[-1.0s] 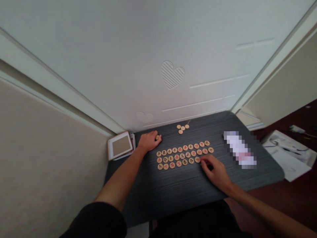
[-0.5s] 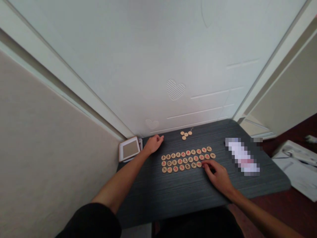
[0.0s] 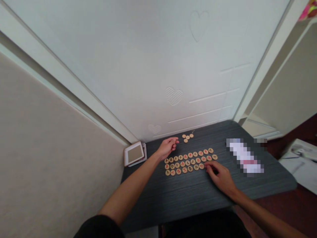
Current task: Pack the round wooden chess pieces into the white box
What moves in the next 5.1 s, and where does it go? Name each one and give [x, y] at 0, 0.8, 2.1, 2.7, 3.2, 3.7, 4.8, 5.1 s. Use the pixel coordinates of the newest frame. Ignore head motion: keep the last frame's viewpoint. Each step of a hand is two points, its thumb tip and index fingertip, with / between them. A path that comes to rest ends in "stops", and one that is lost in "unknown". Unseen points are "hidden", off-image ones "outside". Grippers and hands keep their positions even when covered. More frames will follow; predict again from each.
round wooden chess piece: [176, 141] [200, 159] [208, 165] stops
round wooden chess piece: [192, 136] [192, 136] [192, 136] [192, 136] [192, 136] [192, 136] [199, 141] [200, 147]
round wooden chess piece: [186, 140] [186, 140] [186, 140] [186, 140] [186, 140] [186, 140] [172, 142] [167, 144]
left hand: [177, 139]/[179, 140] [193, 145]/[207, 151] [201, 181]/[200, 169] [199, 181]/[199, 169] [200, 179]/[201, 168] [199, 179]/[200, 172] [174, 144]/[173, 143] [170, 145]/[168, 144]
right hand: [209, 168]/[205, 166] [203, 166]/[200, 160] [211, 171]/[206, 166] [209, 175]/[202, 170] [210, 173]/[206, 171] [209, 165]/[204, 162] [200, 143]/[197, 141] [202, 147]/[197, 147]

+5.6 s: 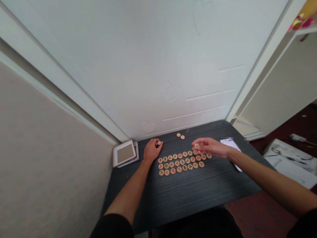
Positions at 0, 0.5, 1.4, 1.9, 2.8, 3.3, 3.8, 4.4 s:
round wooden chess piece: [197, 146] [211, 161] [212, 163] [208, 164] [207, 162] [206, 162] [206, 161] hidden
right hand: [197, 147]/[193, 145] [210, 163]/[206, 162] [211, 166]/[209, 165] [216, 172]/[207, 165] [214, 176]/[207, 166] [210, 176]/[202, 166] [211, 175]/[202, 164] [210, 171]/[202, 162]

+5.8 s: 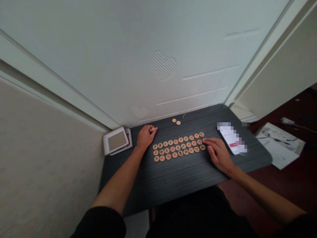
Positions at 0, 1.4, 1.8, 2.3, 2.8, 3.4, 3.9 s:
round wooden chess piece: [153, 129] [192, 155] [211, 148] [208, 146] stops
left hand: [157, 129]/[154, 129] [195, 156]/[194, 152] [190, 166]/[189, 163] [188, 168]/[188, 169] [188, 165]/[189, 166] [179, 126]/[180, 118] [179, 125]/[179, 124]
right hand: [209, 148]/[204, 143] [195, 160]/[193, 157] [211, 153]/[210, 150] [211, 150]/[208, 147] [211, 152]/[208, 147] [213, 150]/[209, 144] [215, 148]/[212, 142]

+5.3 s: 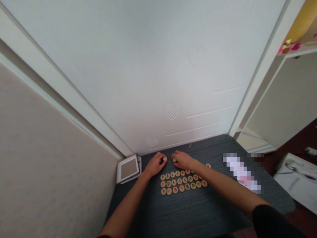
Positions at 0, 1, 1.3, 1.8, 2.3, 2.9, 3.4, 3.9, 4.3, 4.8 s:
round wooden chess piece: [165, 159] [161, 157] [159, 156] [160, 155] [161, 157] [160, 157] [165, 157] [165, 162] [160, 168] [166, 166]
round wooden chess piece: [174, 159] [200, 157] [202, 159] [195, 155] [188, 157] [187, 155] [188, 155] [188, 155] [189, 156] [211, 156]
left hand: [166, 160]/[167, 159] [162, 157]/[162, 159] [161, 157]/[161, 158] [160, 157]/[162, 157] [161, 158]/[162, 158] [160, 158]/[162, 159] [165, 159]/[167, 159] [166, 164]/[165, 163] [161, 169]/[160, 165] [167, 167]/[167, 164]
right hand: [175, 164]/[172, 160] [199, 158]/[198, 158] [202, 159]/[199, 159] [195, 153]/[194, 155] [187, 155]/[187, 155] [188, 155]/[187, 152] [213, 157]/[212, 155] [198, 157]/[197, 153] [189, 158]/[186, 157] [212, 158]/[210, 155]

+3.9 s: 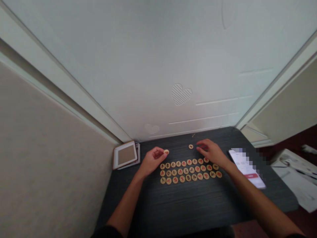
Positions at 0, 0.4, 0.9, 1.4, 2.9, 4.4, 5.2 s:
round wooden chess piece: [166, 152] [160, 158] [166, 156] [181, 155] [183, 158] stops
round wooden chess piece: [191, 146] [191, 147] [217, 150] [187, 154] [189, 158] stops
left hand: [168, 154]/[166, 153] [161, 159]/[161, 154] [168, 157]/[167, 154] [183, 155]/[182, 155] [162, 193]/[157, 178] [162, 196]/[158, 183] [133, 166]/[136, 162]
right hand: [202, 149]/[201, 145] [192, 149]/[189, 148] [218, 152]/[216, 148] [187, 155]/[187, 154] [222, 188]/[221, 174] [216, 195]/[214, 184] [204, 195]/[211, 205]

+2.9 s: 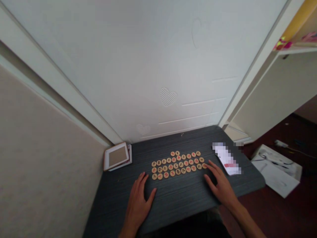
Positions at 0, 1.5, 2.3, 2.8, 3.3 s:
left hand: [153, 189]/[148, 175] [153, 192]/[149, 180] [125, 167]/[127, 162] [123, 167]/[126, 165] [123, 168]/[126, 165]
right hand: [206, 177]/[205, 165] [202, 184]/[200, 174] [191, 185]/[198, 193] stops

